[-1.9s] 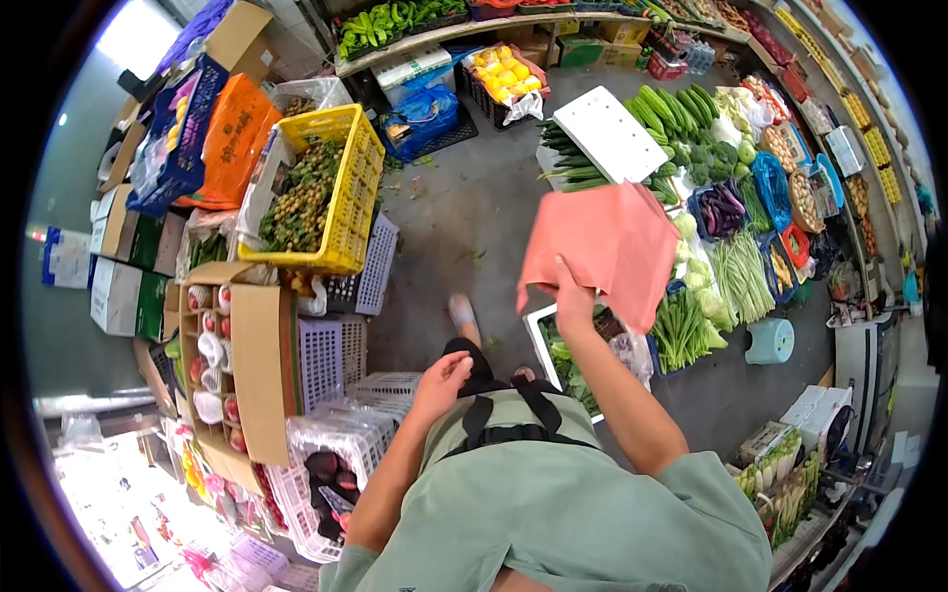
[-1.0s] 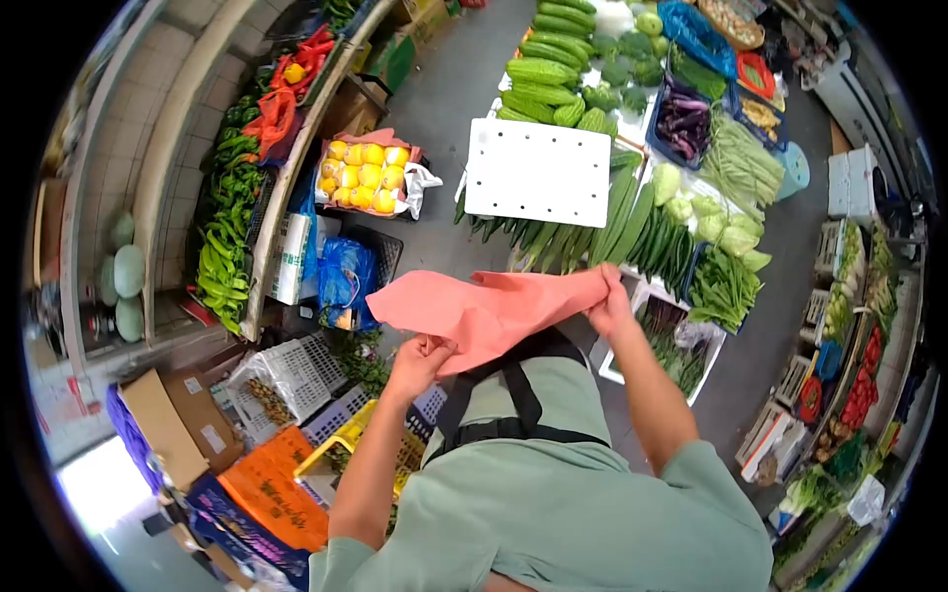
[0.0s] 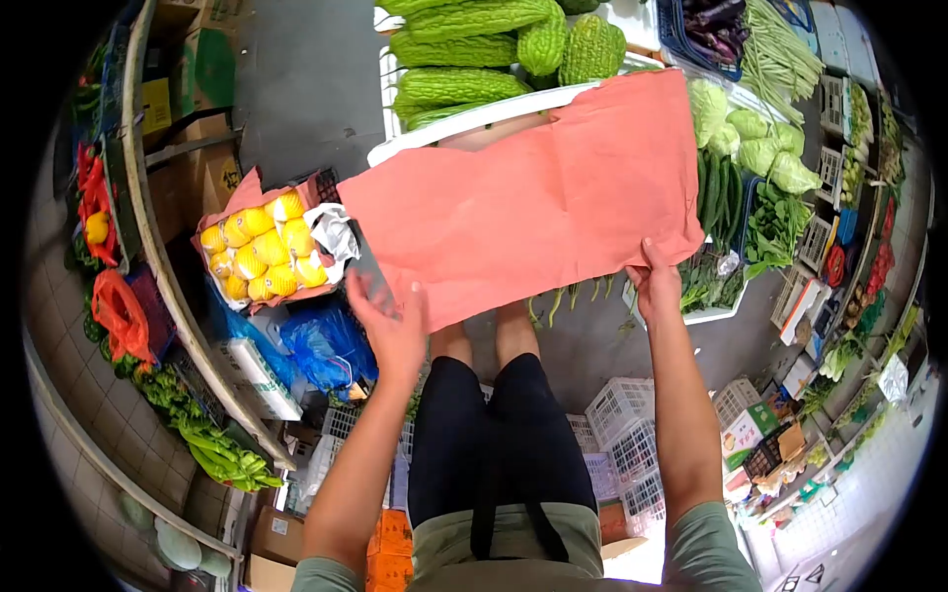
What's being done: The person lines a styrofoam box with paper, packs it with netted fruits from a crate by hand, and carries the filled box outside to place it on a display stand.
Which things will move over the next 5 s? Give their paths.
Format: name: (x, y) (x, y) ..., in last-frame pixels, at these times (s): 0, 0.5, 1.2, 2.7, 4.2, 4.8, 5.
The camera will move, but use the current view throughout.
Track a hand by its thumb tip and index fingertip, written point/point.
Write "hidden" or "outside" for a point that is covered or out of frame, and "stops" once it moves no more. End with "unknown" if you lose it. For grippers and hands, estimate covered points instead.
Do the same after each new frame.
pink paper sheet: (526, 203) (567, 175) (576, 170) (506, 206) (356, 400) (327, 368) (333, 371)
white styrofoam box: (489, 130) (489, 130) (489, 130) (526, 187) (366, 373) (340, 352) (345, 359)
left hand: (413, 286)/(368, 271) (551, 248)/(532, 181) (563, 236)/(539, 172) (524, 281)/(515, 238) (381, 412)/(385, 405) (347, 371)/(347, 364) (354, 376)/(355, 368)
right hand: (646, 242)/(646, 236) (660, 232)/(652, 227) (692, 196)/(709, 183) (639, 196)/(650, 187) (324, 367)/(319, 351) (294, 345)/(283, 320) (294, 283)/(273, 268)

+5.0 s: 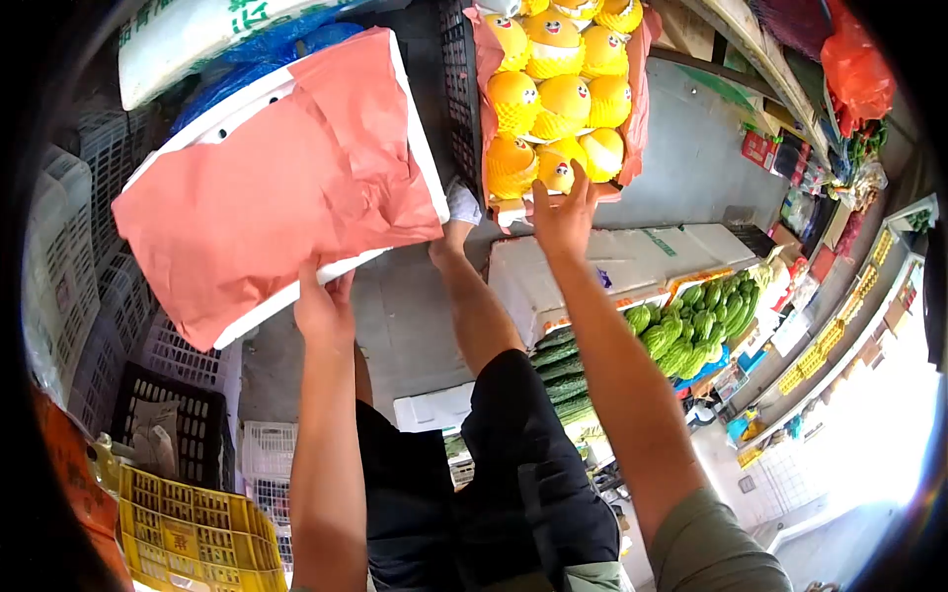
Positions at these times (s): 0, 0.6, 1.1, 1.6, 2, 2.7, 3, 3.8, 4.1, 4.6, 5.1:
pink paper sheet: (281, 185) (285, 187) (274, 172) (274, 175) (276, 156) (274, 154) (271, 155) (262, 162) (261, 157) (274, 148) (266, 149)
white styrofoam box: (289, 185) (292, 186) (274, 171) (275, 173) (283, 148) (280, 146) (273, 150) (288, 152) (290, 141) (295, 134) (280, 140)
yellow netted mango: (508, 164) (508, 160) (388, 172) (339, 83) (356, 77) (348, 60) (349, 57) (345, 55) (339, 59) (345, 58) (354, 57)
yellow netted mango: (512, 101) (512, 101) (512, 101) (512, 101) (512, 101) (508, 102) (517, 105) (359, 119) (355, 131) (362, 134) (373, 135)
yellow netted mango: (552, 44) (552, 44) (552, 44) (552, 44) (552, 44) (552, 44) (552, 44) (552, 44) (552, 44) (549, 39) (572, 64)
left hand: (310, 258)/(321, 249) (306, 246)/(320, 238) (308, 229)/(315, 223) (321, 222)/(323, 221) (312, 214)/(315, 210) (315, 205)/(314, 202) (312, 203)/(315, 202) (313, 206)/(320, 202) stops
right hand: (538, 182)/(577, 161) (494, 185)/(537, 137) (366, 205)/(417, 120) (327, 122)/(375, 50) (525, 159)/(547, 137) (482, 112)/(528, 73) (493, 126)/(542, 86) (335, 150)/(387, 86) (381, 131)/(436, 77) (528, 62)/(574, 22) (524, 74)/(614, 51)

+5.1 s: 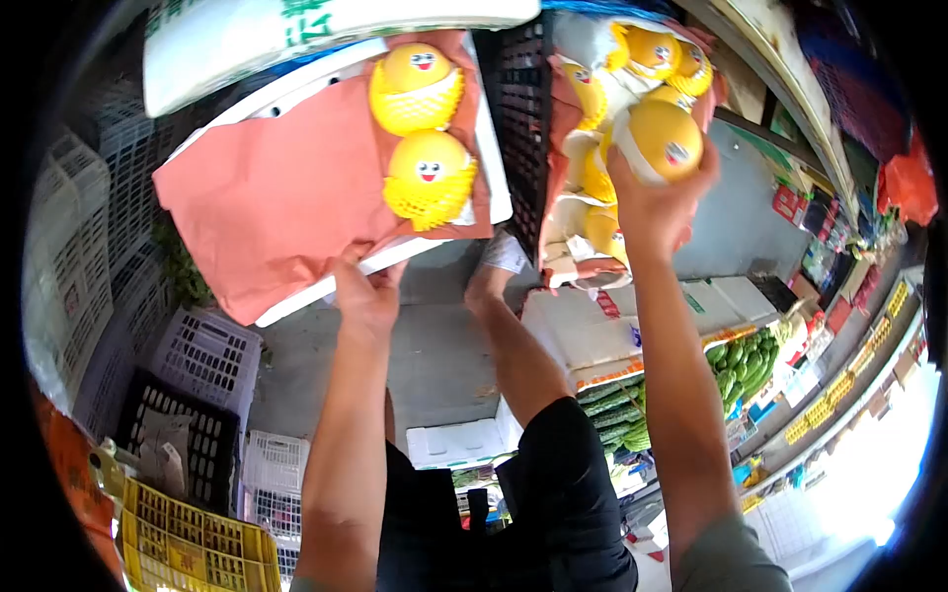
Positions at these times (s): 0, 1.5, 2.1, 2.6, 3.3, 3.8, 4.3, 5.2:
pink paper sheet: (311, 178) (324, 186) (317, 188) (286, 216) (324, 197) (326, 196) (328, 198) (285, 227)
white styrofoam box: (329, 173) (343, 171) (333, 178) (309, 189) (337, 174) (346, 177) (332, 181) (315, 185)
yellow netted mango: (430, 178) (425, 179) (432, 178) (426, 172) (421, 180) (420, 182) (430, 176) (407, 181)
yellow netted mango: (658, 141) (327, 116) (337, 115) (353, 100) (333, 117) (325, 118) (345, 109) (352, 101)
yellow netted mango: (649, 52) (650, 47) (648, 125) (244, 159) (266, 141) (262, 144) (272, 139) (294, 111)
yellow netted mango: (689, 68) (689, 68) (689, 68) (689, 68) (689, 68) (670, 54) (698, 74) (186, 194)
right hand: (611, 146)/(701, 133) (615, 58)/(670, 27) (651, 134)/(661, 107) (243, 189)/(266, 128) (465, 119)/(463, 91) (651, 65)/(682, 37) (677, 68)/(716, 54) (197, 219)/(200, 146)

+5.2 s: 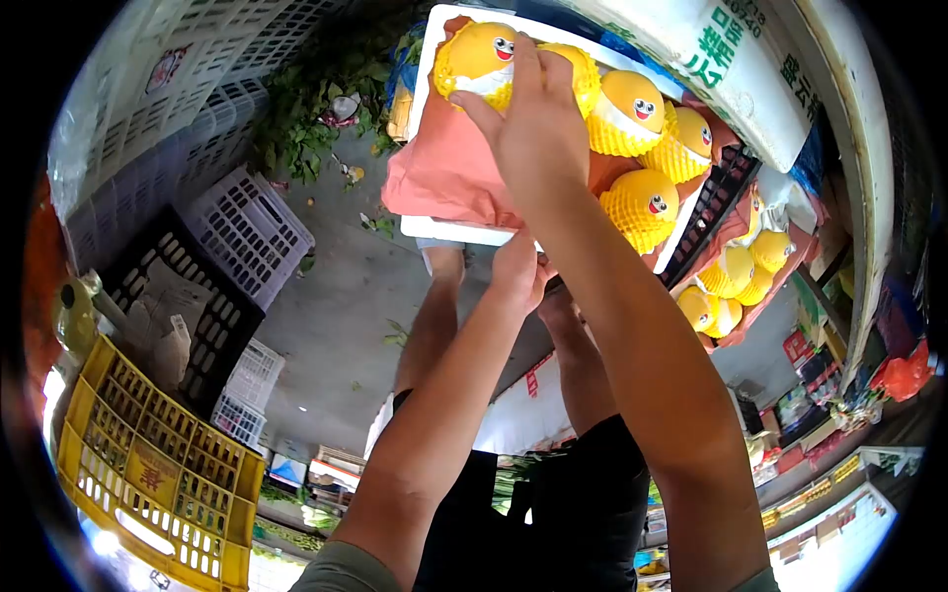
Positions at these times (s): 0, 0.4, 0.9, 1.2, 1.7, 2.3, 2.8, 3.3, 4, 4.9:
pink paper sheet: (481, 163) (556, 167) (525, 157) (518, 156) (509, 152) (507, 150) (507, 150) (509, 148) (518, 154) (518, 145)
yellow netted mango: (678, 144) (678, 146) (671, 142) (665, 138) (656, 135) (654, 135) (655, 136) (662, 136) (663, 136) (676, 145)
yellow netted mango: (640, 209) (639, 211) (634, 208) (628, 206) (619, 202) (617, 203) (618, 204) (625, 205) (625, 204) (641, 211)
yellow netted mango: (625, 112) (610, 114) (596, 104) (588, 102) (577, 100) (573, 100) (573, 102) (583, 100) (585, 99) (596, 106)
yellow netted mango: (572, 77) (562, 79) (551, 81) (544, 79) (535, 77) (531, 78) (532, 79) (542, 79) (542, 79) (556, 84)
yellow netted mango: (477, 65) (533, 74) (500, 70) (499, 72) (489, 68) (479, 65) (477, 66) (489, 69) stops
netted mango in white wrapper: hidden hidden hidden hidden (810, 239) (810, 239) (810, 239) (810, 239) (785, 225) (749, 315)
crumpled white packing paper: (778, 222) (778, 222) (779, 229) (774, 205) (779, 221) (767, 263) (745, 290) (741, 274) stops
left hand: (544, 219)/(555, 217) (542, 212)/(546, 208) (559, 218)/(559, 217) (556, 217)/(557, 215) (555, 215)/(550, 211) (551, 214)/(547, 210) (546, 215)/(551, 214) (557, 214)/(559, 212) (556, 218)/(557, 215) (574, 223)/(576, 229)
right hand: (460, 98)/(522, 39) (521, 113)/(581, 64) (773, 231)/(776, 229) (764, 210)/(787, 192) (752, 227)/(765, 219) (739, 283)/(752, 267) (723, 322)/(741, 298) (768, 203)/(776, 191) (754, 204)/(786, 205) (755, 314)/(722, 276)

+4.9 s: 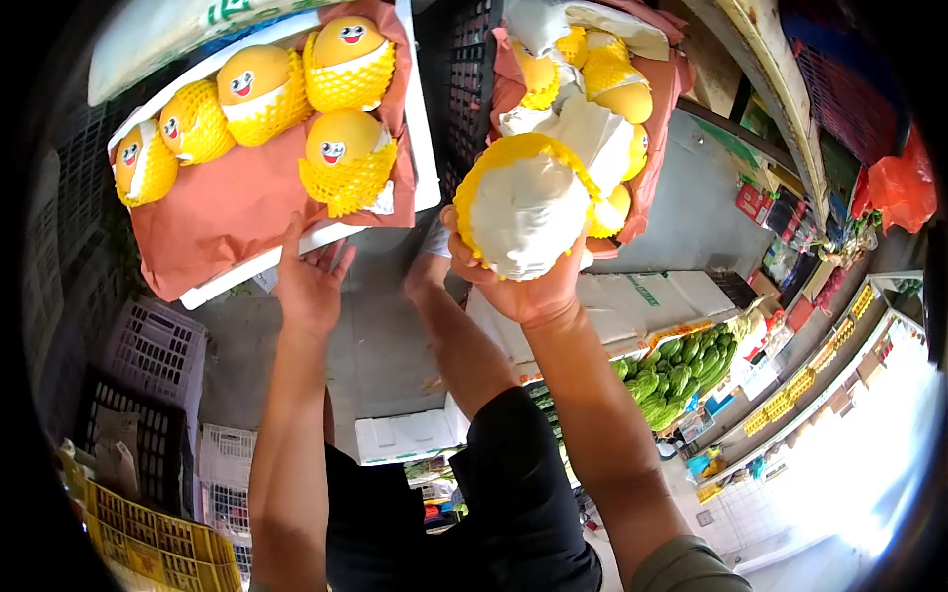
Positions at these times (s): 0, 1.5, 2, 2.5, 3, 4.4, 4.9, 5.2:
netted mango in white wrapper: (523, 204) (445, 319) (544, 235) (509, 211) stops
yellow netted mango: (570, 46) (570, 46) (570, 46) (570, 46) (570, 46) (346, 284) (258, 304) (210, 299)
left hand: (294, 219)/(317, 217) (384, 328)/(377, 329) (438, 301)/(440, 281) (426, 294)/(419, 280) (414, 293)/(405, 276) (402, 355)/(311, 250) (240, 319)/(233, 271) (193, 309)/(204, 266)
right hand: (586, 191)/(489, 169) (492, 273)/(404, 285) (554, 229)/(570, 222) (612, 99)/(650, 91) (609, 72)/(650, 60) (366, 226)/(351, 245) (260, 271)/(283, 272) (199, 315)/(186, 265)

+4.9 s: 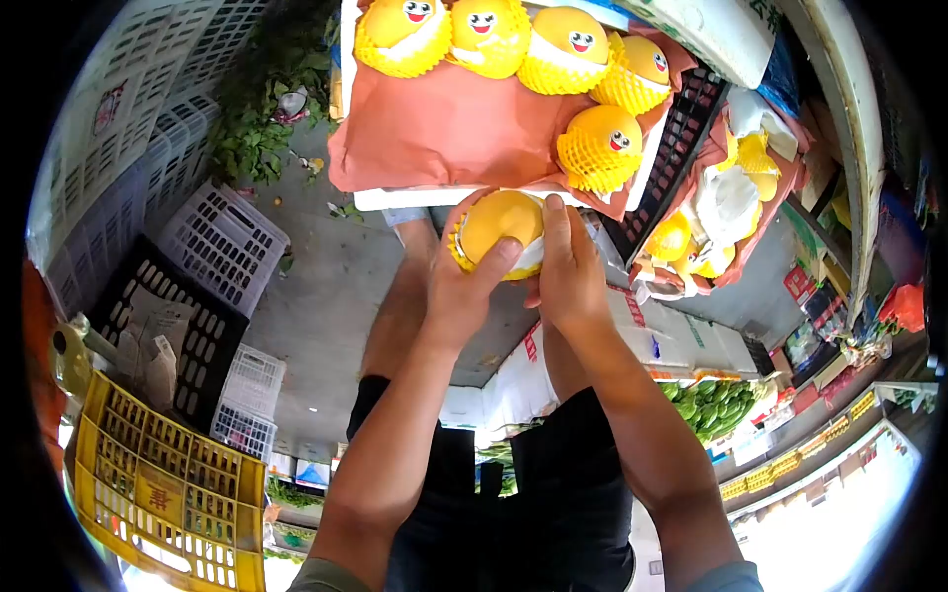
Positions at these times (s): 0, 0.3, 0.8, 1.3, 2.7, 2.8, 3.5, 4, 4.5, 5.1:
yellow netted mango: (499, 234) (461, 209) (396, 109) (406, 116) stops
yellow netted mango: (729, 148) (729, 148) (729, 148) (729, 148) (528, 169) (492, 134) (504, 116) stops
crumpled white packing paper: (726, 203) (726, 203) (726, 203) (726, 203) (726, 203) (726, 203) (726, 203) (731, 198) (763, 161) (771, 153)
left hand: (520, 242)/(490, 192) (459, 211)/(449, 171) (360, 197)/(374, 140) (466, 206)/(450, 173) (500, 220)/(476, 203) (489, 219)/(462, 200) (522, 214)/(493, 196) (575, 236)/(548, 217) (569, 236)/(538, 214) (561, 230)/(537, 211)
right hand: (551, 208)/(534, 215) (484, 220)/(488, 162) (362, 134)/(442, 76) (749, 160)/(759, 157) (505, 198)/(568, 136) (462, 162)/(525, 104) (702, 241)/(720, 235) (699, 209)/(737, 218) (776, 156)/(783, 162) (721, 203)/(743, 198)

